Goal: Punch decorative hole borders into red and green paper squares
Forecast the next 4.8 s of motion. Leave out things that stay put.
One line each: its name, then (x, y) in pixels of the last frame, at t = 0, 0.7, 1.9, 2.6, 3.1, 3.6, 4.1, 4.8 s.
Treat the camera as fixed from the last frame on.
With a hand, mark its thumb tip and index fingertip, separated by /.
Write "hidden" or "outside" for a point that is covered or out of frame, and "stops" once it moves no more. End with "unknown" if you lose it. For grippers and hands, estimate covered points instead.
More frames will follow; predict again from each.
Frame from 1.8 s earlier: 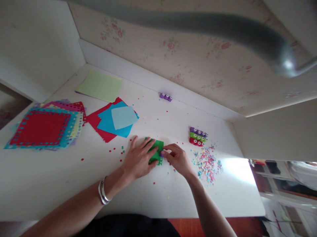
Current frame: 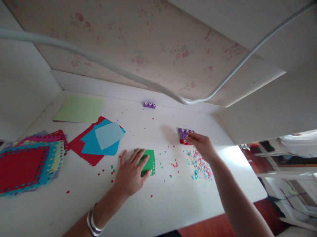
purple craft punch: (183, 134) (192, 129) stops
purple craft punch: (154, 105) (154, 105) (162, 130) (157, 154) (156, 155) (156, 156) (154, 158) (153, 156)
left hand: (148, 169)/(150, 157) (148, 169)/(150, 157) (140, 155)/(138, 146) (141, 155)/(134, 139) (141, 156)/(135, 140) (142, 157)/(137, 141) (143, 160)/(139, 143) (145, 167)/(148, 155)
right hand: (186, 137)/(183, 134) (195, 128)/(194, 128) (162, 131)/(160, 128) (159, 156)/(157, 150) (158, 157)/(156, 152) (157, 159)/(154, 154) (155, 162)/(151, 157) (153, 154)/(151, 157)

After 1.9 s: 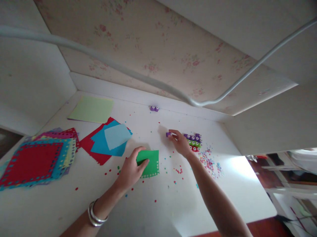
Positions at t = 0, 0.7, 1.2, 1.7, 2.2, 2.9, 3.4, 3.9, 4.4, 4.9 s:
purple craft punch: (168, 134) (163, 158) (163, 159) (163, 161) (160, 163) (159, 160) (158, 162) (158, 162) (158, 161) (164, 164)
left hand: (146, 158)/(145, 149) (148, 158)/(142, 141) (148, 159)/(143, 142) (148, 160)/(145, 143) (149, 163)/(146, 145) (151, 171)/(154, 158) stops
right hand: (168, 136)/(167, 132) (165, 161)/(163, 155) (164, 161)/(162, 156) (163, 163)/(160, 158) (161, 166)/(158, 161) (160, 158)/(157, 160) (159, 160)/(157, 163) (158, 161)/(154, 157) (156, 161)/(153, 158) (166, 161)/(164, 157)

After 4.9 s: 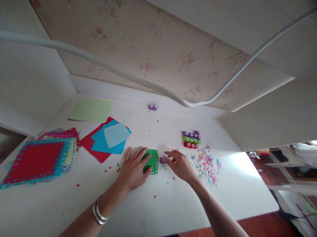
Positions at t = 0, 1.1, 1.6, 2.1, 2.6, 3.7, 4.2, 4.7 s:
green paper square: (151, 161) (150, 159) (149, 160) (145, 156) (145, 156) (145, 157) (148, 160) (148, 160)
purple craft punch: (162, 160) (193, 131) stops
purple craft punch: (155, 108) (155, 108) (155, 108) (159, 118) (160, 149) (157, 150) (154, 155) (153, 153)
left hand: (150, 166)/(152, 156) (150, 164)/(151, 154) (145, 158)/(146, 147) (141, 155)/(138, 140) (144, 152)/(143, 146) (144, 154)/(142, 146) (146, 158)/(145, 146) (149, 162)/(147, 149)
right hand: (164, 157)/(163, 154) (195, 131)/(192, 131) (163, 114)/(159, 109) (161, 119)/(159, 117) (162, 152)/(160, 147) (160, 153)/(156, 148) (157, 156)/(152, 152) (154, 152)/(152, 153)

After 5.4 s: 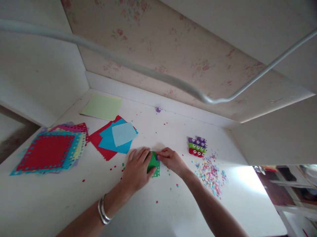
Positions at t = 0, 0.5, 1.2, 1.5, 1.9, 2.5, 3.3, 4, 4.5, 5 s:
purple craft punch: (158, 157) (164, 160) (182, 148) (200, 135) (196, 137) stops
purple craft punch: (158, 110) (158, 110) (158, 110) (158, 110) (158, 110) (158, 109) (165, 152) (162, 155) (159, 156) (159, 156)
left hand: (154, 166)/(154, 153) (154, 166)/(154, 153) (152, 162)/(153, 152) (152, 162)/(153, 152) (152, 160)/(152, 150) (148, 159)/(149, 152) (152, 157)/(150, 147) (152, 158)/(151, 148) (155, 163)/(153, 153) (154, 166)/(157, 155)
right hand: (158, 156)/(154, 152) (165, 159)/(162, 152) (186, 149)/(182, 146) (204, 135)/(199, 134) (200, 136)/(195, 136) (161, 112)/(155, 108) (167, 155)/(165, 149) (163, 158)/(160, 152) (161, 156)/(157, 156) (160, 153)/(157, 155)

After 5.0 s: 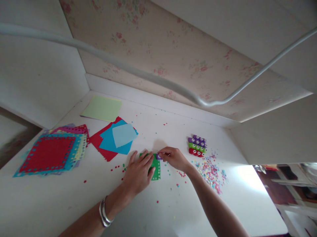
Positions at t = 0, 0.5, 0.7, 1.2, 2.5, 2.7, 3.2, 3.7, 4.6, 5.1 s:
green paper square: (155, 167) (154, 166) (154, 166) (155, 167) (153, 161) (153, 159) (154, 159) (154, 160) (156, 160) (157, 161)
purple craft punch: (158, 157) (158, 157) (158, 157) (159, 157) (192, 135) stops
left hand: (153, 167)/(157, 156) (153, 167)/(157, 156) (153, 167)/(157, 156) (153, 167)/(157, 157) (150, 162)/(152, 158) (149, 161)/(153, 157) (145, 157)/(151, 155) (148, 172)/(151, 172) (152, 172)/(155, 167) (152, 172)/(155, 168)
right hand: (160, 154)/(157, 156) (160, 155)/(157, 157) (159, 155)/(157, 156) (158, 155)/(154, 153) (195, 135)/(191, 133) (195, 135)/(191, 134) (185, 145)/(182, 150) (169, 164)/(174, 177) stops

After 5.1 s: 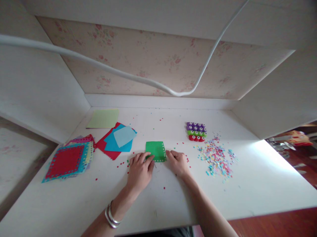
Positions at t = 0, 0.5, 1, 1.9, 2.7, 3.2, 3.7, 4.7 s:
green paper square: (156, 151) (157, 151) (157, 151) (157, 152) (158, 152) (157, 152) (158, 152) (166, 149)
stack of punched colored paper squares: (68, 161) (68, 161) (68, 161) (68, 161) hidden hidden hidden (80, 157)
left hand: (153, 161)/(155, 157) (153, 163)/(157, 161) (151, 164)/(155, 160) (105, 155)/(97, 148) unknown
right hand: (167, 151)/(174, 162) (167, 150)/(174, 161) (167, 151)/(174, 161) (165, 152)/(173, 162) (165, 153)/(172, 163) (164, 153)/(172, 163) (165, 154)/(172, 163) (215, 127)/(208, 128)

